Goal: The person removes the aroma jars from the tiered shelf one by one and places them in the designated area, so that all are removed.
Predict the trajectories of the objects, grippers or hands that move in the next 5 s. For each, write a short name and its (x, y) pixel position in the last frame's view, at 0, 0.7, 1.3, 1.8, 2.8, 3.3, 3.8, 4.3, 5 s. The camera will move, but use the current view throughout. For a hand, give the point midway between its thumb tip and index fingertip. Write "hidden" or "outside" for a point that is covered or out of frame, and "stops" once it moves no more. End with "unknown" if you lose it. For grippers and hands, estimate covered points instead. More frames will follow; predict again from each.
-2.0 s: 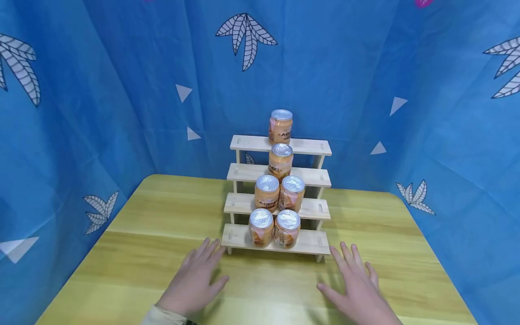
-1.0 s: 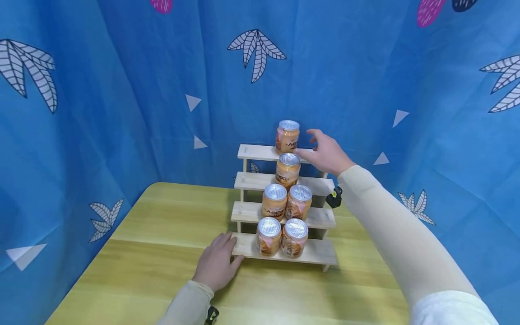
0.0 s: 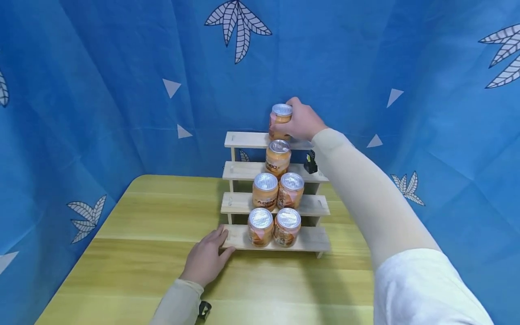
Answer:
orange aroma jar with silver lid: (280, 122) (334, 137) (359, 190) (343, 219) (341, 223) stops
right hand: (281, 118) (333, 131) (357, 187) (343, 216) (341, 195) (324, 176) (299, 157) (281, 153) (277, 153)

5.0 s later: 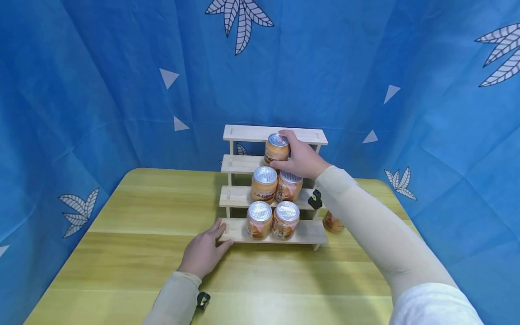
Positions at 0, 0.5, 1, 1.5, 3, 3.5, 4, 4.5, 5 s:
orange aroma jar with silver lid: (277, 151) (278, 150) (282, 150) (290, 149) (315, 153) (322, 152) (335, 153) (359, 164) (369, 177)
right hand: (276, 147) (276, 147) (280, 147) (288, 147) (314, 147) (321, 148) (334, 149) (358, 160) (369, 173)

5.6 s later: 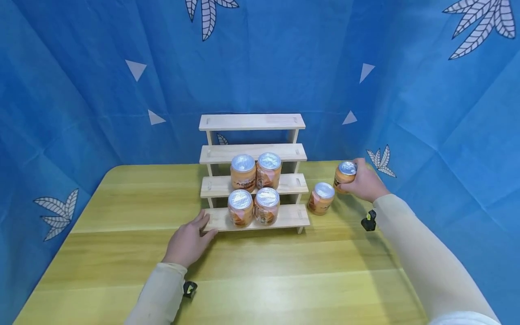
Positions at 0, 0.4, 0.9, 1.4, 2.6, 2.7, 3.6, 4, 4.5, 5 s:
orange aroma jar with silver lid: (345, 177) (346, 188) (344, 192) stops
right hand: (346, 174) (346, 186) (345, 189) (343, 190) (309, 155) (300, 154) (269, 167) (268, 172) stops

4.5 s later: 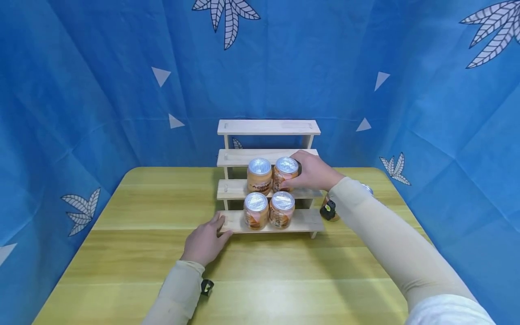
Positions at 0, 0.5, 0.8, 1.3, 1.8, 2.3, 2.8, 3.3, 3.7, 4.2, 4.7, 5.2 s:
orange aroma jar with silver lid: (285, 174) (286, 174) (288, 174) (294, 175) (301, 175) (307, 175) (312, 174) (324, 172) (341, 170) (361, 171) (380, 173) (390, 177)
right hand: (284, 176) (286, 176) (287, 175) (293, 175) (300, 175) (305, 174) (311, 173) (323, 171) (340, 169) (360, 168) (376, 171) (387, 174)

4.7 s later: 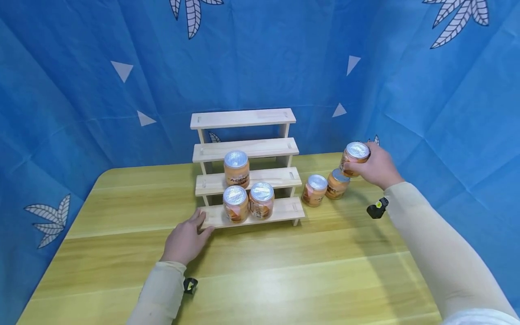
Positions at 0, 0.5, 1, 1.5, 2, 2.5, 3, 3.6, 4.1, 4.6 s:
orange aroma jar with silver lid: (354, 159) (367, 163) (369, 172) (365, 179) (364, 184) (362, 185) (358, 186) (339, 190) stops
right hand: (352, 157) (363, 160) (362, 168) (357, 179) (357, 182) (356, 180) (359, 173) (349, 163) (317, 154) (279, 154)

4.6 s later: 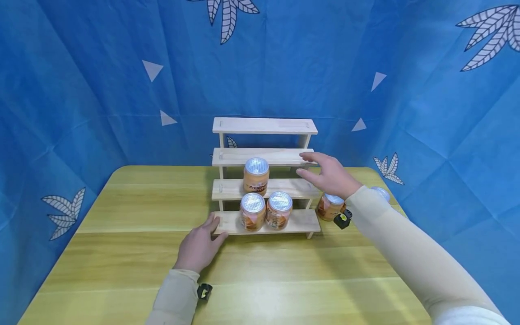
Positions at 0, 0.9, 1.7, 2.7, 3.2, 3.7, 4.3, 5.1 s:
orange aroma jar with silver lid: (256, 175) (256, 175) (256, 176) (271, 174) (284, 173) (297, 174) (313, 179) (335, 192)
right hand: (300, 163) (264, 169) (257, 171) (272, 169) (284, 168) (297, 168) (312, 172) (335, 184)

